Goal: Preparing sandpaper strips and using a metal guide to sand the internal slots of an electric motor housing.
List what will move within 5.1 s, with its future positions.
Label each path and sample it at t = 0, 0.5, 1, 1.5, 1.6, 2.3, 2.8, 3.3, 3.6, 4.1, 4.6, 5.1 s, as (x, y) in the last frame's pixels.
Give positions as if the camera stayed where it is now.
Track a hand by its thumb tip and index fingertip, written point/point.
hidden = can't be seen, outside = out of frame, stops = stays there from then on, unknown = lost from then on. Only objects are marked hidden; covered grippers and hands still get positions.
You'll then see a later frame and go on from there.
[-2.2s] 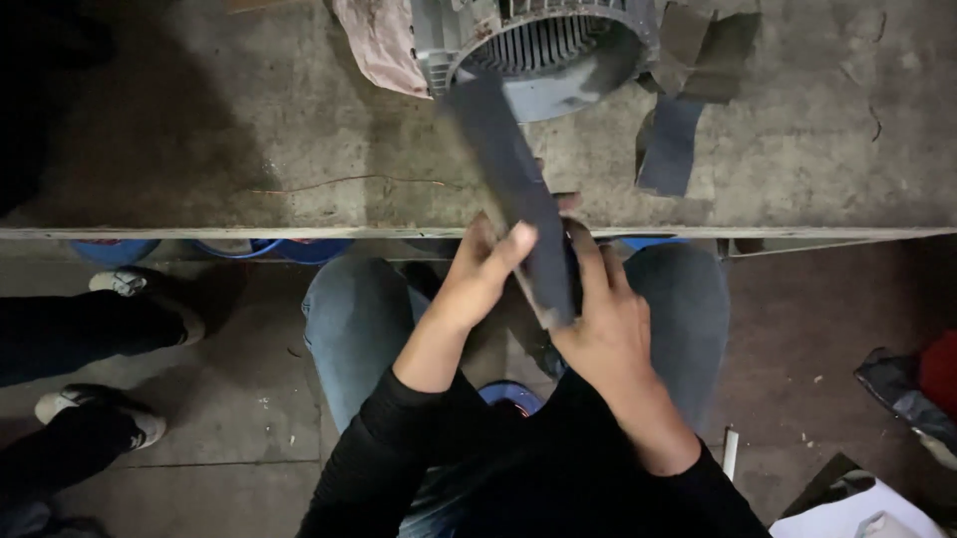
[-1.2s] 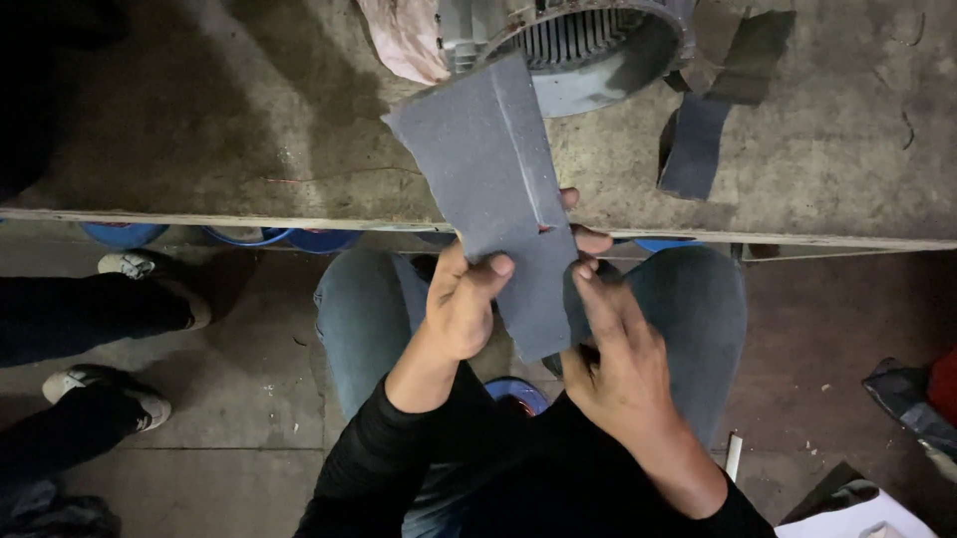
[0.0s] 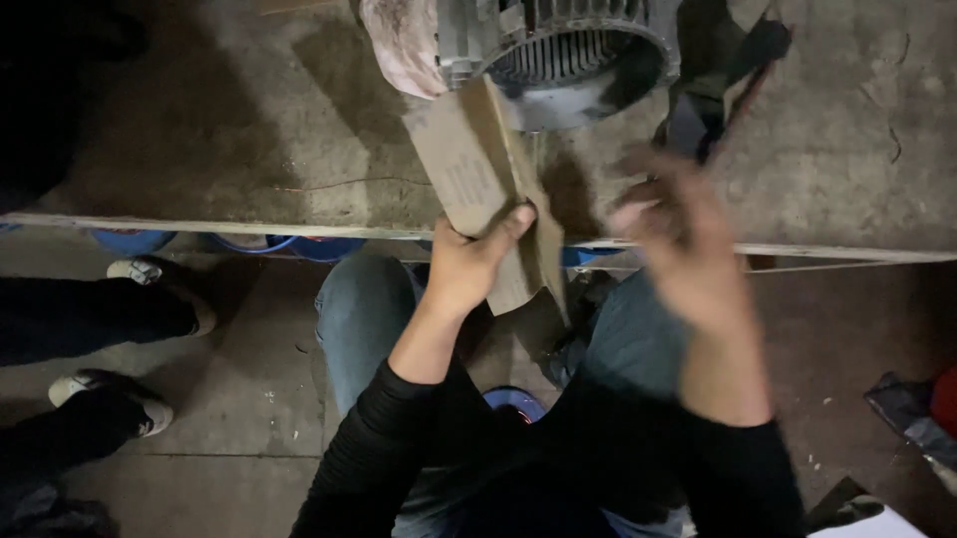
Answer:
sandpaper sheet with tan backing: (486, 187) (558, 210) (561, 211) (562, 219) (553, 235) (551, 261) (546, 298) (540, 307) (541, 317) (532, 316) (540, 312) (529, 326)
left hand: (525, 214)/(524, 198) (560, 234)/(551, 218) (535, 244)/(530, 225) (542, 245)/(537, 228) (531, 228)/(530, 222) (534, 211)/(533, 218) (526, 238)/(538, 207) (547, 234)/(543, 223) (544, 240)/(546, 231) (539, 235)/(540, 232) (533, 249)/(541, 237) (538, 239)/(545, 231)
right hand: (619, 215)/(629, 156) (588, 209)/(577, 207) (566, 232)/(573, 205) (576, 218)/(583, 221) (566, 224)/(563, 223) (565, 223)/(567, 216) (571, 243)/(576, 230) (550, 239)/(547, 226) (551, 241)/(551, 251) (551, 245)/(546, 245) (560, 240)/(562, 229) (548, 245)/(551, 243)

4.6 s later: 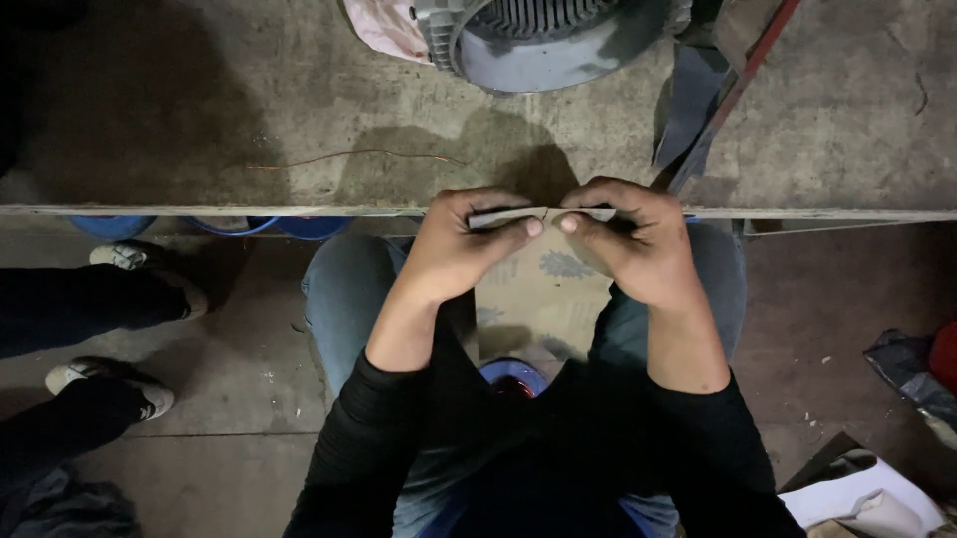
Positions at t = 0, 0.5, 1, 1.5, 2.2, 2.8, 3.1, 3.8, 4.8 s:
sandpaper sheet with tan backing: (538, 291) (527, 308) (538, 283) (550, 291) (540, 276) (541, 260) (534, 264) (537, 257) (535, 238)
left hand: (529, 224)/(538, 211) (534, 214)/(542, 205) (520, 204)/(524, 196) (525, 206)/(509, 233) (506, 208)/(511, 200) (519, 210)/(520, 205) (521, 202)/(522, 194) (525, 211)/(523, 208) (516, 201)/(520, 186)
right hand: (559, 213)/(560, 201) (546, 221)/(549, 218) (547, 231)/(549, 197) (542, 225)/(552, 206) (556, 217)/(555, 205) (526, 222)/(541, 196) (542, 215)/(550, 214) (549, 215)/(562, 194) (551, 236)/(556, 186)

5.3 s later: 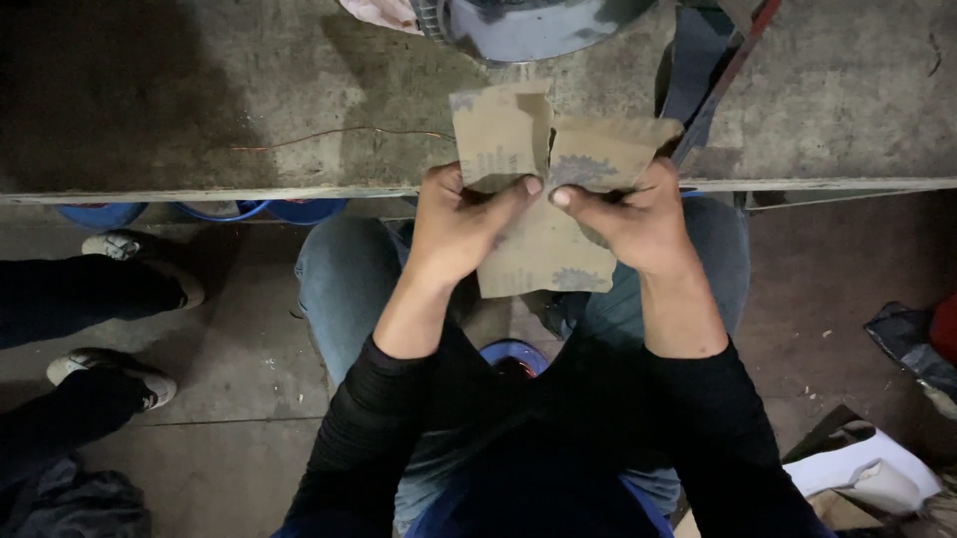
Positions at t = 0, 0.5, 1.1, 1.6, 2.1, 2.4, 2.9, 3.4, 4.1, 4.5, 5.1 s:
sandpaper sheet with tan backing: (546, 197) (538, 188) (523, 210) (545, 175) (544, 167) (546, 162) (547, 153) (524, 173) (531, 177) (548, 137) (543, 133)
right hand: (563, 189)/(569, 151) (549, 197)/(556, 162) (559, 212)/(562, 198) (557, 195)/(558, 169) (547, 209)/(546, 184) (541, 195)/(544, 178) (552, 191)/(553, 159) (540, 205)/(552, 179) (554, 199)/(551, 169) (539, 210)/(542, 174) (559, 203)/(556, 170)

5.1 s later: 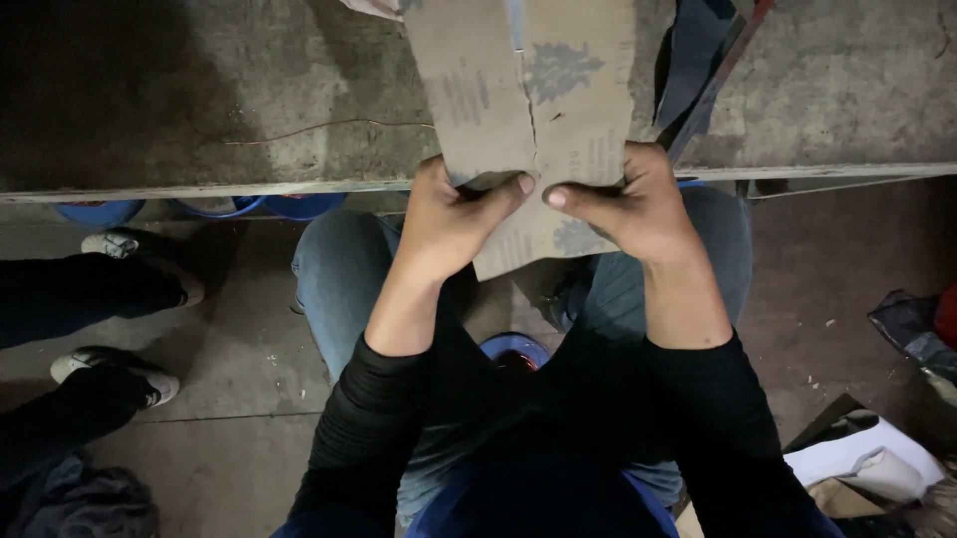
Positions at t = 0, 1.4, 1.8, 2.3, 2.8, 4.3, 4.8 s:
sandpaper sheet with tan backing: (541, 123) (544, 103) (567, 206) (557, 171) (588, 106) (780, 197) (834, 101)
narrow grey sandpaper strip: hidden hidden hidden hidden hidden (399, 80) (547, 210)
left hand: (517, 180)/(516, 159) (543, 194)/(526, 158) (528, 199)/(523, 155) (520, 187)/(524, 155) (537, 191)/(548, 159) (479, 160)/(470, 132) (549, 263)/(567, 256)
right hand: (558, 194)/(556, 161) (539, 195)/(545, 164) (535, 191)/(560, 151) (540, 210)/(549, 187) (592, 181)/(598, 127) (614, 167)/(628, 122) (787, 130)/(838, 83)

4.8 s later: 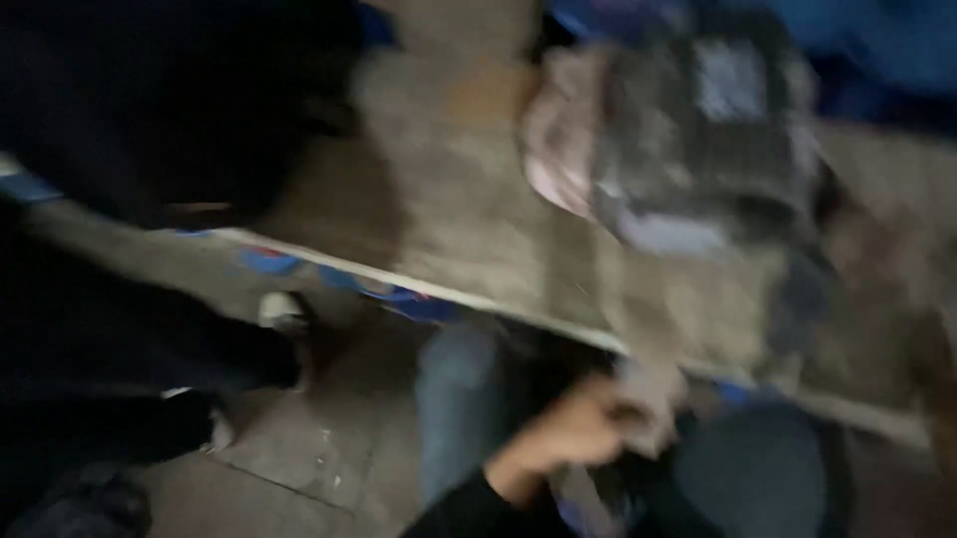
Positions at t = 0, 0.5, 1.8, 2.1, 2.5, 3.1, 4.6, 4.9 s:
sandpaper sheet with tan backing: (906, 358) (938, 315) stops
narrow grey sandpaper strip: (646, 374) (735, 290) (624, 331) (608, 326) (612, 338) (603, 340) (596, 340) (631, 325)
left hand: (640, 420)/(657, 420) (677, 377)/(668, 343) (609, 286)/(615, 286) (580, 274)/(584, 274) (578, 273)/(615, 281) (554, 264)/(578, 281) (556, 261)/(587, 269) (622, 290)/(642, 284)
right hand: (879, 372)/(930, 344) (702, 311)/(754, 274) (615, 372)/(651, 311) (618, 370)/(644, 331) (614, 381)/(636, 358) (639, 381)/(641, 358) (636, 390)/(630, 377) (665, 381)/(660, 367)

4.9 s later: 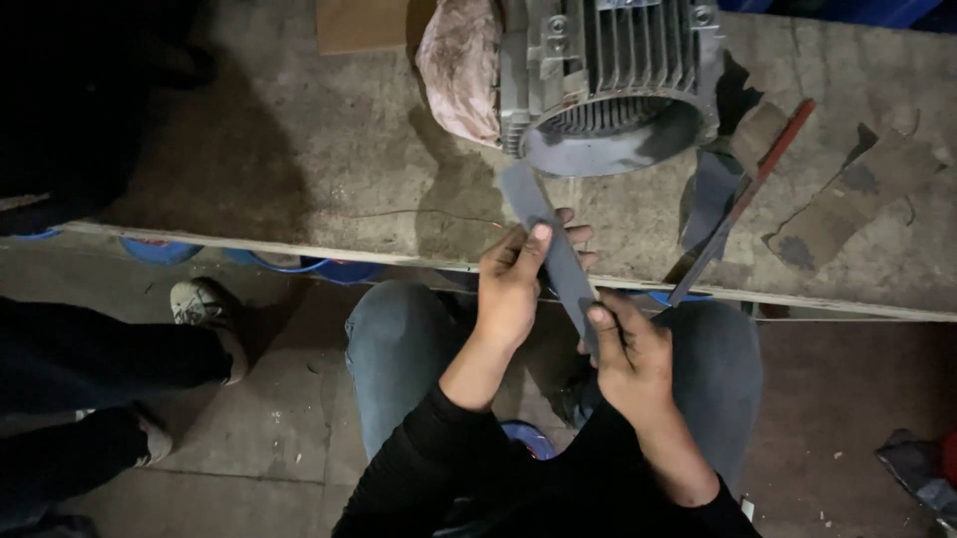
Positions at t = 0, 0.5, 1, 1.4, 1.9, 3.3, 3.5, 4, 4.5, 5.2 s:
narrow grey sandpaper strip: (558, 259) (548, 262) (527, 269) (523, 279) (528, 296) (555, 263) (535, 260) (533, 272) (587, 233) (589, 253)
left hand: (545, 224)/(566, 214) (531, 223)/(556, 224) (495, 215)/(529, 218) (488, 219)/(520, 218) (456, 203)/(483, 231) (533, 238)/(559, 272) (510, 231)/(523, 234) (504, 233)/(506, 283) (575, 264)/(581, 265) (607, 288)/(608, 286)
right hand: (596, 309)/(590, 296) (588, 318)/(583, 302) (571, 328)/(565, 310) (565, 341)/(560, 317) (568, 344)/(564, 323) (575, 335)/(581, 309) (561, 344)/(576, 323) (564, 348)/(572, 346) (614, 331)/(618, 344) (627, 340)/(632, 348)

